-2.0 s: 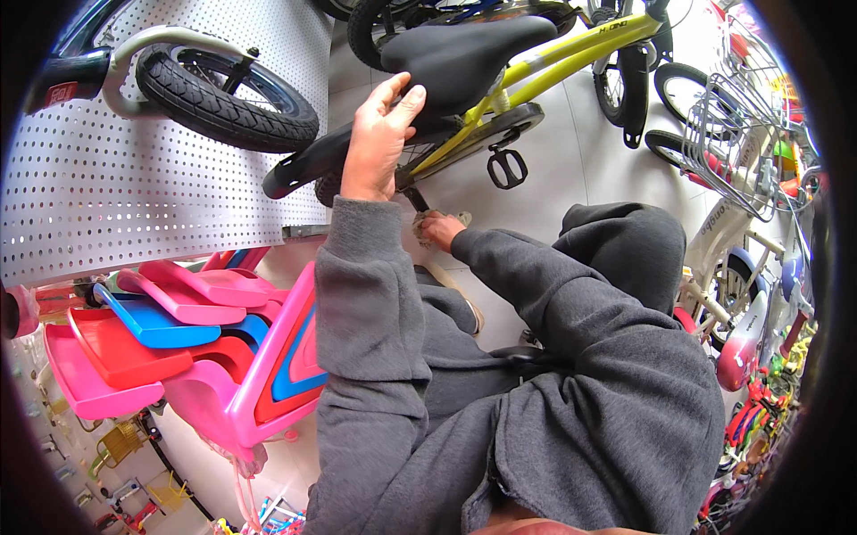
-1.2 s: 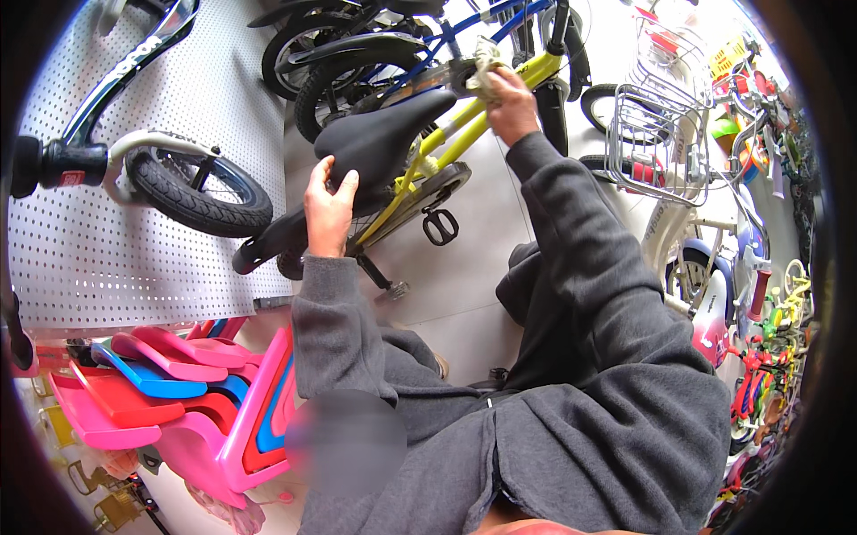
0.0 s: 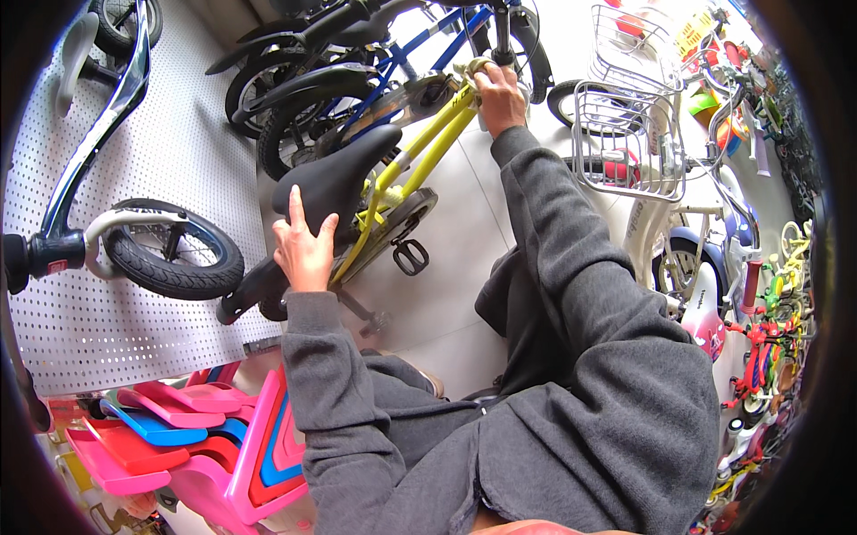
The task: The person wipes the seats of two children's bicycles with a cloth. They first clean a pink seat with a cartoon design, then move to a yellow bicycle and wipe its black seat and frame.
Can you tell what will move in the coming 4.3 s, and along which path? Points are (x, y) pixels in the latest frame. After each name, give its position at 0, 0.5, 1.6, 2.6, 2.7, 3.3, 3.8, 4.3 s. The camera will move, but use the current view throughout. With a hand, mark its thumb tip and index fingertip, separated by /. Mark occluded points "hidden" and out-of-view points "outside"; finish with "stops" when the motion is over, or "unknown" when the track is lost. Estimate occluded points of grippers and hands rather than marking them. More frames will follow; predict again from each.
beige cleaning cloth: (473, 75) (414, 122) (508, 150) (478, 114) (477, 113) (482, 108) (507, 103) (488, 107)
right hand: (483, 88)/(479, 80) (425, 144)/(421, 138) (524, 158)/(514, 152) (476, 132)/(465, 114) (473, 131)/(461, 113) (487, 116)/(469, 104) (516, 90)/(517, 80) (485, 114)/(479, 100)

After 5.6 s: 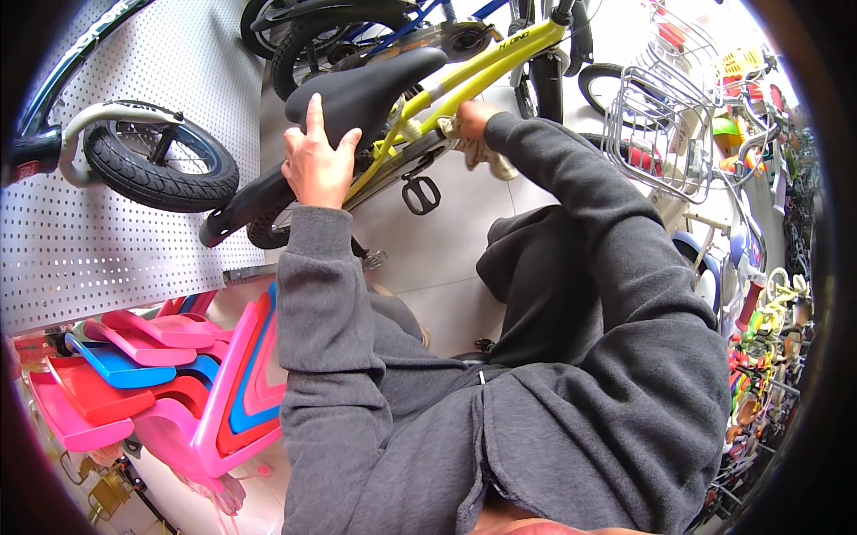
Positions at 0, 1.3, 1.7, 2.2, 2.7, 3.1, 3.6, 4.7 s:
beige cleaning cloth: (471, 144) (400, 135) (389, 134) (381, 146) (432, 141) (421, 181) (416, 174) (483, 141)
left hand: (352, 133)/(311, 98) (354, 134)/(311, 95) (356, 136)/(313, 95) (356, 136)/(313, 97) (355, 136)/(313, 98) (356, 136)/(313, 97) (355, 136)/(310, 98) (396, 138)/(396, 141)
right hand: (459, 126)/(459, 123) (403, 163)/(401, 151) (373, 161)/(373, 150) (382, 155)/(383, 142) (450, 140)/(451, 129) (409, 184)/(395, 168) (430, 188)/(432, 175) (465, 117)/(478, 106)

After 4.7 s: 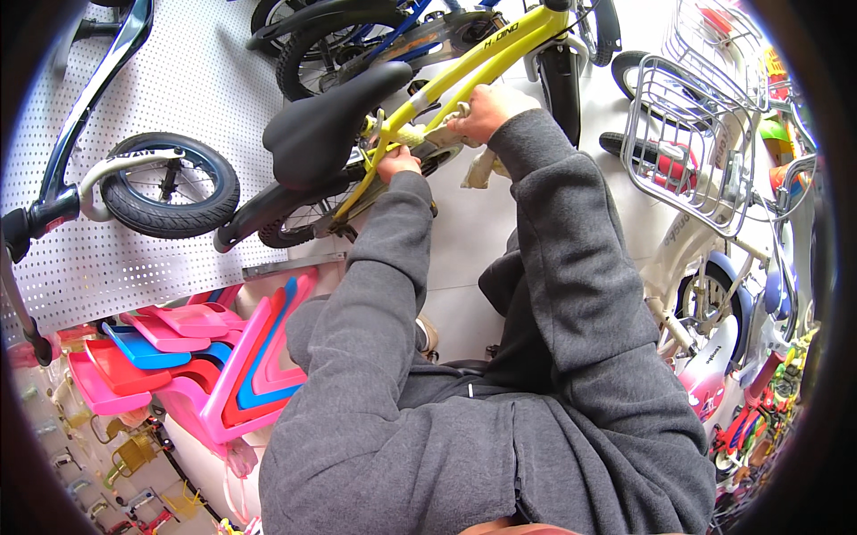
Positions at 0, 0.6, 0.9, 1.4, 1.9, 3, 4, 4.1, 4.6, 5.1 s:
beige cleaning cloth: (475, 150) (476, 154) (477, 153) (479, 150) hidden hidden (446, 153) (435, 155) (427, 153) (433, 151)
piece of clear plastic wrap: (420, 150) (416, 151) (412, 144) (413, 153) (432, 198) (693, 186) (665, 182) stops
left hand: (403, 141)/(405, 143) (408, 157)/(408, 156) (425, 173)/(425, 173) (439, 191)/(442, 192) (411, 127)/(413, 123) (658, 190)/(662, 174) (306, 145)/(284, 132) (312, 148)/(288, 131) (326, 159)/(287, 131) (330, 160)/(287, 131)
right hand: (451, 125)/(472, 110) (446, 122)/(471, 110) (449, 123)/(473, 103) (456, 118)/(476, 105) (451, 147)/(467, 122) (417, 159)/(428, 131) (432, 134)/(433, 121) (426, 137)/(418, 120) (424, 135)/(411, 120) (432, 134)/(428, 130)

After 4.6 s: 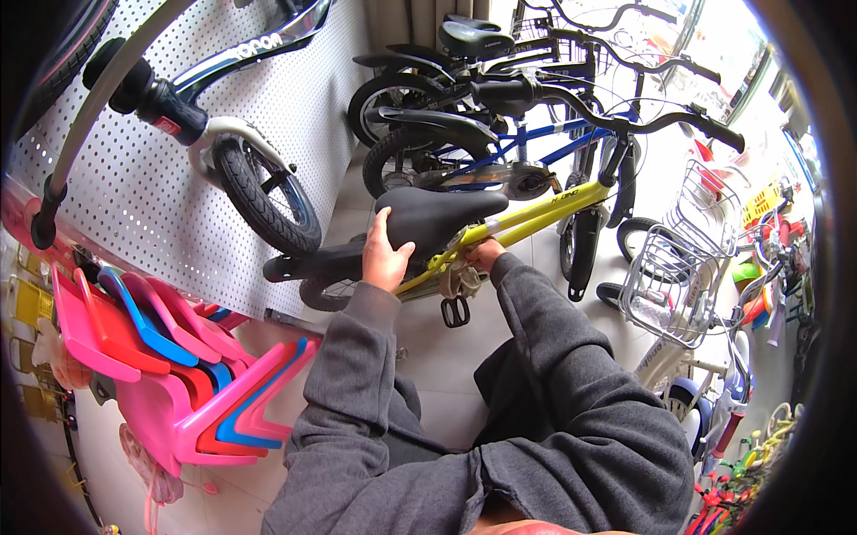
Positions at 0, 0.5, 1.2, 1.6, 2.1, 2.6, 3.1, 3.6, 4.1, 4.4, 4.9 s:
beige cleaning cloth: (462, 272) (463, 272) (477, 283) (535, 205) (517, 206) (485, 229) (550, 209) (500, 249) (541, 236) (528, 240) (520, 254)
left hand: (409, 246)/(387, 207) (414, 248)/(389, 208) (401, 247)/(382, 209) (401, 246)/(383, 208) (396, 246)/(381, 208) (401, 242)/(382, 205) (406, 246)/(387, 208) (420, 253)/(405, 215) (487, 299)/(478, 246) (511, 307)/(505, 260) (472, 261)/(492, 258)
right hand: (465, 256)/(458, 240) (467, 258)/(463, 253) (473, 259)/(470, 258) (553, 205)/(554, 188) (526, 223)/(523, 208) (482, 240)/(475, 230) (551, 209)/(550, 199) (504, 234)/(501, 224) (586, 210)/(570, 197) (570, 211)/(554, 201) (560, 222)/(555, 219)

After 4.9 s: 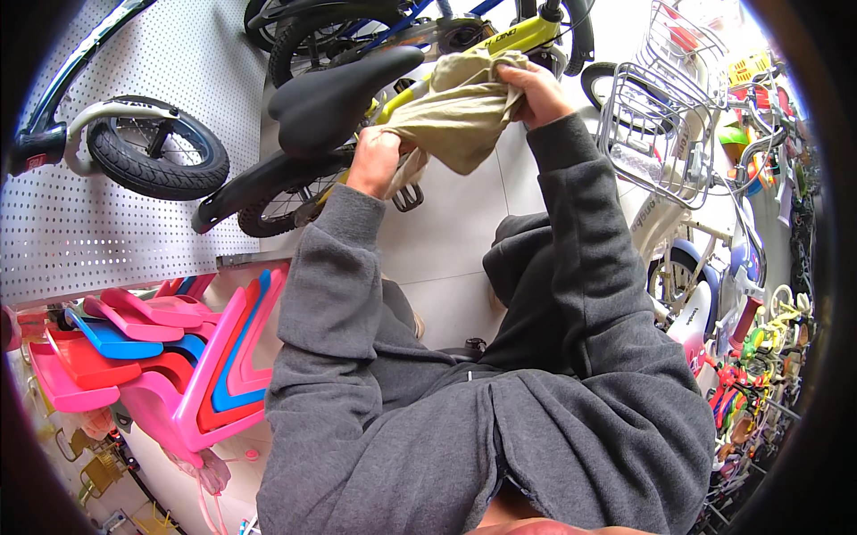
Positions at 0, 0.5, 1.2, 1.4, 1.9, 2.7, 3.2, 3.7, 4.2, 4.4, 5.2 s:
beige cleaning cloth: (455, 110) (466, 95) (505, 88) (501, 89) (456, 111) (432, 118) (459, 93) (531, 19) (411, 96) (444, 63) (509, 37)
left hand: (396, 131)/(421, 121) (404, 125)/(402, 125) (455, 173)/(451, 149) (408, 133)/(407, 125) (359, 109)/(359, 112) (383, 111)/(368, 80) (319, 113)/(302, 94) (344, 126)/(313, 92) (336, 127)/(310, 90) (329, 130)/(306, 91) (314, 113)/(274, 98)
right hand: (498, 64)/(491, 63) (516, 49)/(500, 43) (562, 41)/(539, 32) (570, 42)/(541, 30) (525, 52)/(509, 46) (451, 90)/(443, 86) (473, 81)/(472, 71) (528, 34)/(529, 16) (421, 117)/(413, 107) (450, 85)/(448, 80) (513, 45)/(508, 27)

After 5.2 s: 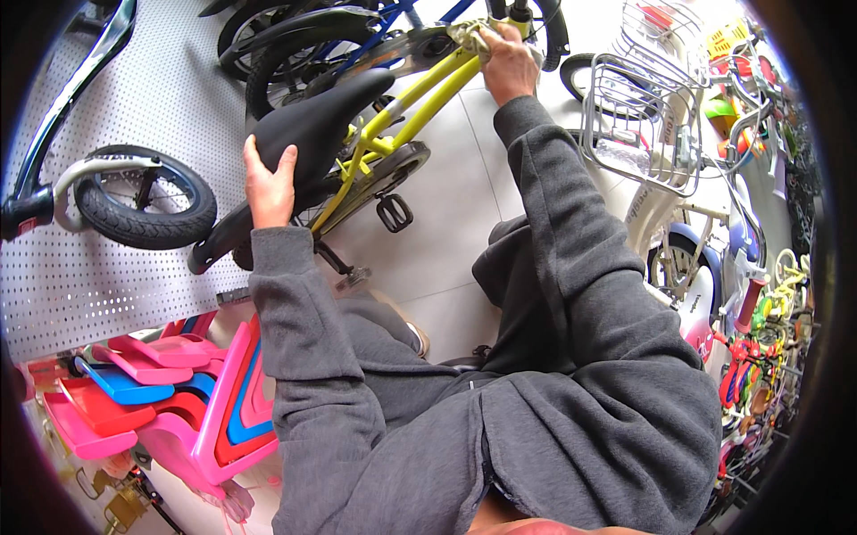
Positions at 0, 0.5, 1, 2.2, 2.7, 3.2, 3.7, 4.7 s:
beige cleaning cloth: (479, 43) (396, 145) (470, 106) (503, 97) (456, 157) outside outside outside
left hand: (293, 146)/(252, 134) (294, 145)/(252, 133) (301, 146)/(262, 125) (331, 166)/(294, 122) (334, 158)/(296, 119) (331, 153)/(295, 115) (312, 166)/(280, 127) (328, 42)/outside
right hand: (485, 50)/(477, 32) (399, 149)/(388, 145) (475, 115)/(479, 110) (487, 117)/(489, 116) (469, 142)/(459, 142) outside outside outside

